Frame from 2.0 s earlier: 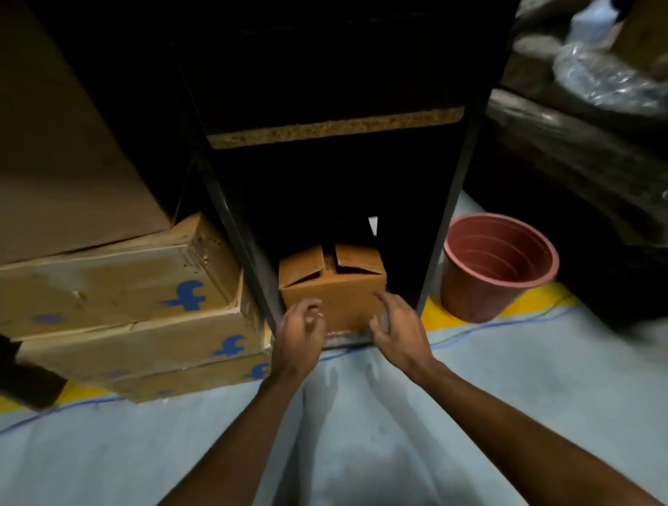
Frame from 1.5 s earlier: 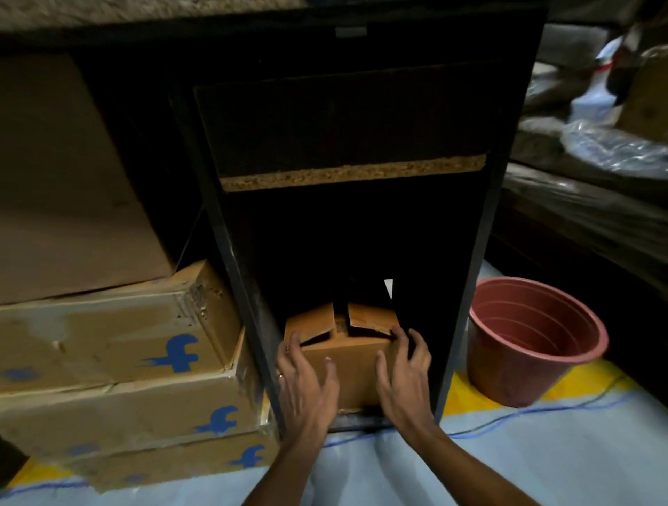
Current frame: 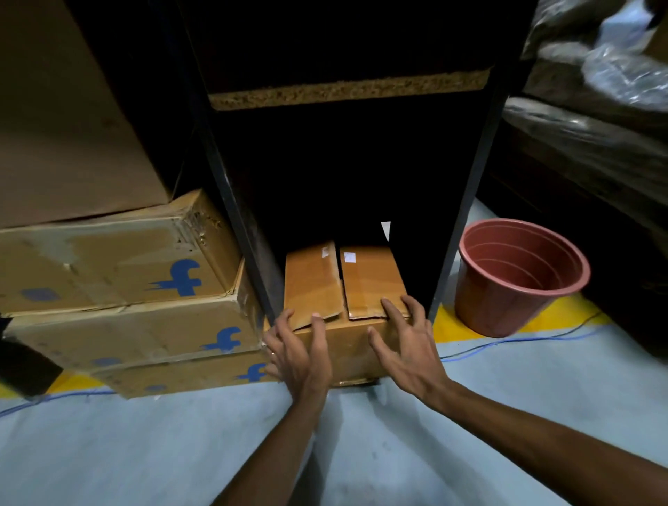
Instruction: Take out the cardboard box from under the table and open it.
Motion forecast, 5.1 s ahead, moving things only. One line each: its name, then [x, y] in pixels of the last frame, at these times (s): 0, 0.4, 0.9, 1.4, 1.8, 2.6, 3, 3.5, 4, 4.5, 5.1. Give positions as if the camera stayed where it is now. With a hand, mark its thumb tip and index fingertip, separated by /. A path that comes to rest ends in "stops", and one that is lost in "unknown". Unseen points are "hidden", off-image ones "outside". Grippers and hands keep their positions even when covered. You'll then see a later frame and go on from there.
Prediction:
small brown cardboard box: [344, 308] [346, 311] [348, 323] [349, 329] [348, 332] [352, 381] [354, 375] [354, 425] outside outside outside
left hand: [318, 317]/[301, 312] [312, 295]/[289, 284] [317, 329]/[288, 310] [330, 319]/[308, 292] [337, 338]/[310, 303] [340, 389]/[309, 344] [350, 394]/[310, 346] [358, 436]/[309, 376] outside/[303, 434] outside/[343, 426] [321, 500]/[313, 414]
right hand: [371, 330]/[383, 302] [380, 289]/[401, 272] [375, 326]/[403, 295] [365, 322]/[388, 290] [359, 340]/[386, 301] [363, 404]/[391, 344] [363, 393]/[396, 342] [368, 419]/[403, 369] [372, 487]/[411, 422] [361, 483]/[373, 416] [353, 478]/[351, 409]

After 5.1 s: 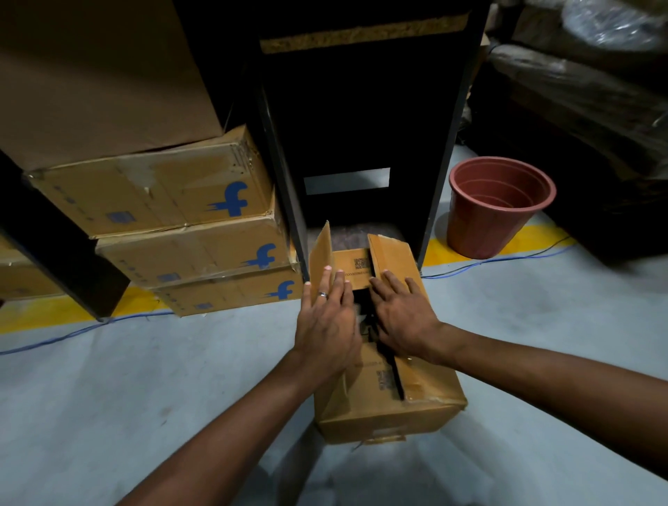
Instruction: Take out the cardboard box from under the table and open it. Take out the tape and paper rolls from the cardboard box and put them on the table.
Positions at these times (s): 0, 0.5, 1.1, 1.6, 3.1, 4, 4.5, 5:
small brown cardboard box: [376, 339] [362, 338] [373, 338] [381, 338] [379, 338] [378, 355] [373, 342] [375, 349]
left hand: [356, 315]/[344, 279] [311, 318]/[294, 277] [308, 328]/[288, 307] [316, 328]/[296, 305] [343, 329]/[344, 347] [372, 445]/[379, 402] [372, 438]/[374, 415] [368, 360]/[359, 321]
right hand: [373, 322]/[369, 283] [385, 316]/[382, 275] [422, 306]/[442, 269] [444, 325]/[443, 292] [414, 313]/[412, 343] [438, 456]/[400, 393] [428, 428]/[400, 394] [380, 362]/[377, 339]

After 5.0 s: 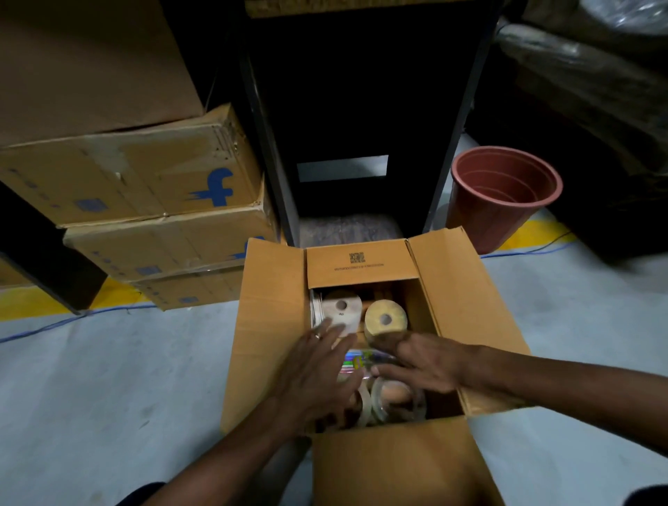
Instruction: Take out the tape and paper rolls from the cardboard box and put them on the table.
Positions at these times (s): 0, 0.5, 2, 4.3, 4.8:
small brown cardboard box: [371, 355] [376, 346] [383, 380] stops
clear tape roll with brown core: [348, 407] [348, 407] [348, 407] [363, 438] [357, 398]
clear tape roll with white printed core: [398, 401] [398, 401] [398, 401] hidden [412, 385]
left hand: [363, 367]/[354, 324] [340, 323]/[331, 267] [338, 308]/[331, 266] [382, 467]/[355, 390] [383, 418]/[350, 338]
right hand: [375, 369]/[372, 343] [389, 328]/[375, 279] [383, 301]/[367, 258] unknown

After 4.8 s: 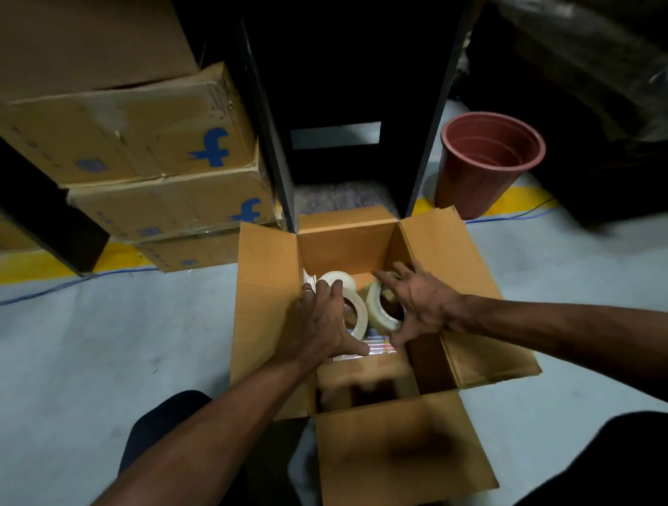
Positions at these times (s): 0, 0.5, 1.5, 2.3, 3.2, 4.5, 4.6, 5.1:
clear tape roll with brown core: [343, 315] [338, 274] hidden outside outside outside stops
clear tape roll with white printed core: [389, 306] [400, 255] hidden outside outside outside stops
left hand: [369, 352]/[341, 287] [372, 315]/[330, 243] unknown
right hand: [391, 345]/[375, 266] [396, 297]/[396, 220] unknown

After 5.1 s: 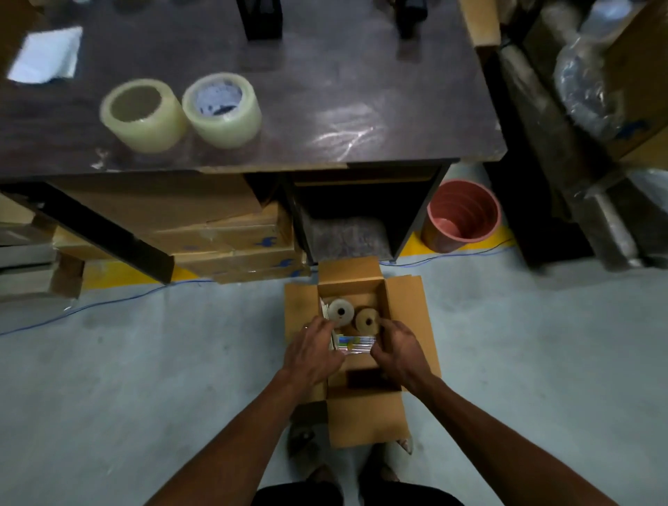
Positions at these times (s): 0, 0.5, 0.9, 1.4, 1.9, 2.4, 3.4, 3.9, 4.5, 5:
white paper roll: [340, 313] [340, 313] [343, 313] [344, 312] [346, 316] [346, 324] [329, 319] [314, 207] [302, 80] [304, 105]
yellow paper roll: [367, 321] [367, 321] [366, 321] [366, 321] [368, 327] [376, 339] [410, 318] [413, 195] [380, 83] [367, 97]
left hand: [346, 354]/[336, 323] [351, 333]/[347, 312] [353, 329]/[351, 299] [344, 329]/[349, 302] [352, 332]/[353, 305] [353, 346]/[351, 306] [362, 375]/[330, 285] [344, 236]/[308, 149] [319, 84]/[297, 21] [315, 110]/[300, 56]
right hand: [367, 349]/[375, 326] [360, 340]/[373, 322] [354, 331]/[362, 302] [364, 334]/[361, 310] [365, 343]/[363, 315] [374, 359]/[373, 317] [404, 384]/[408, 283] [407, 243]/[414, 131] [355, 102]/[387, 37] [334, 97]/[377, 39]

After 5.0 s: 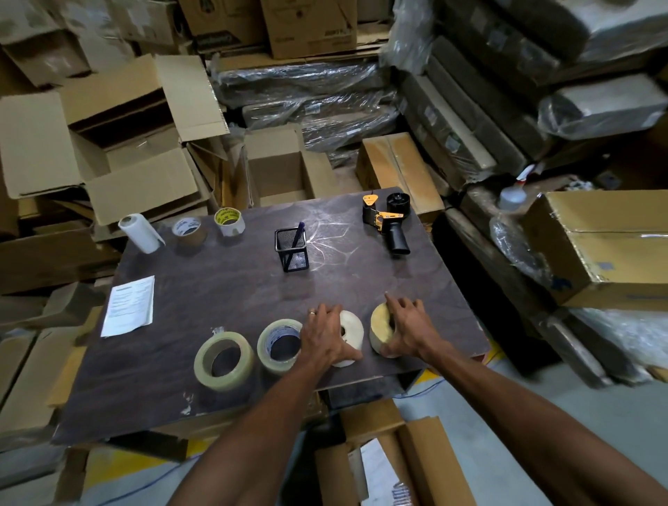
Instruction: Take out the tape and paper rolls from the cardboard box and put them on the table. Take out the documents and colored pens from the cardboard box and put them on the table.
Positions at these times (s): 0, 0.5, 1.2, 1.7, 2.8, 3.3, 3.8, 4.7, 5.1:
stack of white documents: [379, 473] [379, 473] [379, 473] [379, 473] [372, 473] [369, 473] [370, 474] [420, 501] outside
left hand: [363, 357]/[341, 312] [365, 363]/[351, 317] [422, 486]/[409, 449] outside/[410, 499] [387, 493]/[364, 474] [384, 504]/[365, 481] [382, 500]/[368, 480] [411, 505]/[401, 488] outside/[407, 502]
right hand: [376, 350]/[390, 294] [384, 356]/[395, 301] [457, 470]/[443, 422] outside/[437, 493] [385, 459]/[385, 460] [370, 458]/[380, 459] [373, 480]/[375, 474] outside/[416, 486] outside/[423, 489]

